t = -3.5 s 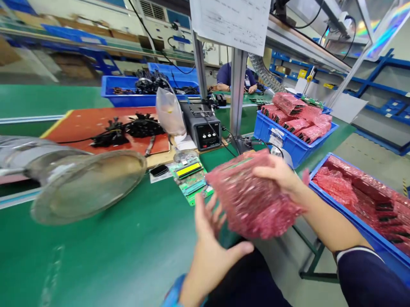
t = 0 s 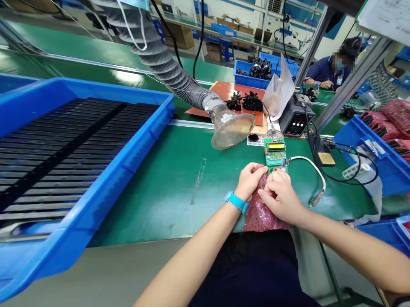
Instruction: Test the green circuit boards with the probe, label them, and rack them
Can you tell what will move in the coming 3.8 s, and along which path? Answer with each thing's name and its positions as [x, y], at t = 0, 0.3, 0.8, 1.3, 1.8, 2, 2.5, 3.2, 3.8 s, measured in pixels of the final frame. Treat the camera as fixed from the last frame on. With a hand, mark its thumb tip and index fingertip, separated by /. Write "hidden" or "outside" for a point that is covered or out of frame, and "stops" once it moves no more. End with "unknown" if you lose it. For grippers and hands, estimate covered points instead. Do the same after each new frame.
pink bubble wrap: [263, 211] [267, 209] [263, 201] [282, 201] [306, 203] [296, 211] [289, 221] [290, 206] [288, 202]
stack of green circuit boards: hidden [274, 177] [274, 198] [258, 203] [263, 200] [262, 201] [261, 199] [215, 177] [244, 185]
green circuit board: hidden hidden hidden hidden hidden hidden hidden [285, 201] [294, 204]
left hand: [265, 164]/[265, 169] [267, 164]/[266, 170] [264, 161]/[262, 167] [270, 197]/[255, 172] [260, 194]/[259, 180] [257, 194]/[255, 187] [263, 193]/[253, 182] [214, 174]/[213, 167] [245, 177]/[241, 175]
right hand: [260, 190]/[270, 200] [264, 192]/[273, 198] [275, 193]/[290, 209] [291, 158]/[288, 185] [317, 175]/[314, 172] [298, 199]/[291, 191] [286, 207]/[277, 198] [313, 196]/[314, 199] [298, 199]/[311, 185]

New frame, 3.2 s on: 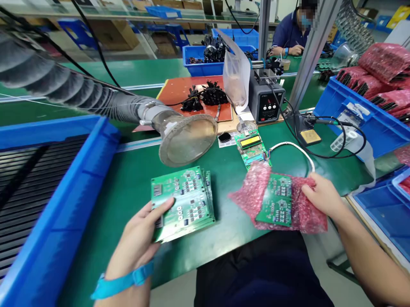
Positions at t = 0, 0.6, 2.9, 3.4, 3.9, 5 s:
pink bubble wrap: [282, 203] [280, 198] hidden hidden hidden [399, 161]
stack of green circuit boards: [183, 203] [219, 202] hidden [219, 203] [263, 210] [264, 206]
green circuit board: [275, 200] [286, 198] hidden [220, 198] [267, 204] [267, 203]
left hand: [179, 201]/[177, 192] [219, 193]/[217, 188] unknown
right hand: [303, 186]/[306, 189] [289, 193]/[300, 172] unknown

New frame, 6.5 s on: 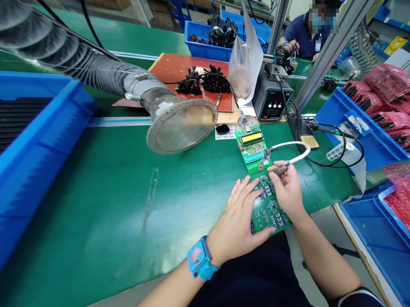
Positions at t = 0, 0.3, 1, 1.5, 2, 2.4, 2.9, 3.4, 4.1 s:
test probe with white cable: [280, 169] [278, 170] [279, 170] [279, 170] [279, 171] [279, 171] [282, 173] [292, 195] [287, 202]
left hand: [272, 229]/[267, 194] [272, 228]/[267, 196] [249, 199]/[256, 180] [247, 197]/[243, 180] stops
right hand: [272, 173]/[274, 165] [269, 174]/[271, 167] [271, 175]/[272, 169] [271, 175]/[272, 170] [271, 175]/[273, 170] [271, 175]/[273, 170] [272, 175]/[274, 170] [285, 200]/[286, 190] [279, 206]/[279, 197]

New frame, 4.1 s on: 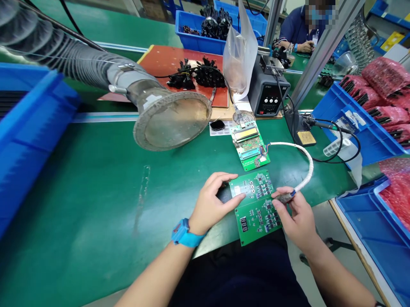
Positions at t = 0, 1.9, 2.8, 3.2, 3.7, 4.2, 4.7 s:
stack of green circuit boards: [256, 208] [256, 208] [256, 208] [256, 208] [256, 208] [256, 208] [274, 197]
green circuit board: [256, 206] [255, 206] [255, 206] [256, 206] [239, 196] [191, 190] [199, 189]
test probe with white cable: [284, 198] [285, 202] [287, 202] [287, 202] [300, 186] [294, 179] [294, 181]
left hand: [243, 193]/[238, 178] [243, 149]/[236, 127] [238, 201]/[240, 177] [239, 196]/[240, 187] [216, 177]/[212, 173] [219, 181]/[204, 160] [280, 237]/[280, 170]
right hand: [276, 203]/[276, 194] [277, 207]/[278, 198] [277, 207]/[278, 199] [277, 207]/[278, 199] [294, 187]/[298, 176] [288, 181]/[290, 173] [288, 181]/[289, 174]

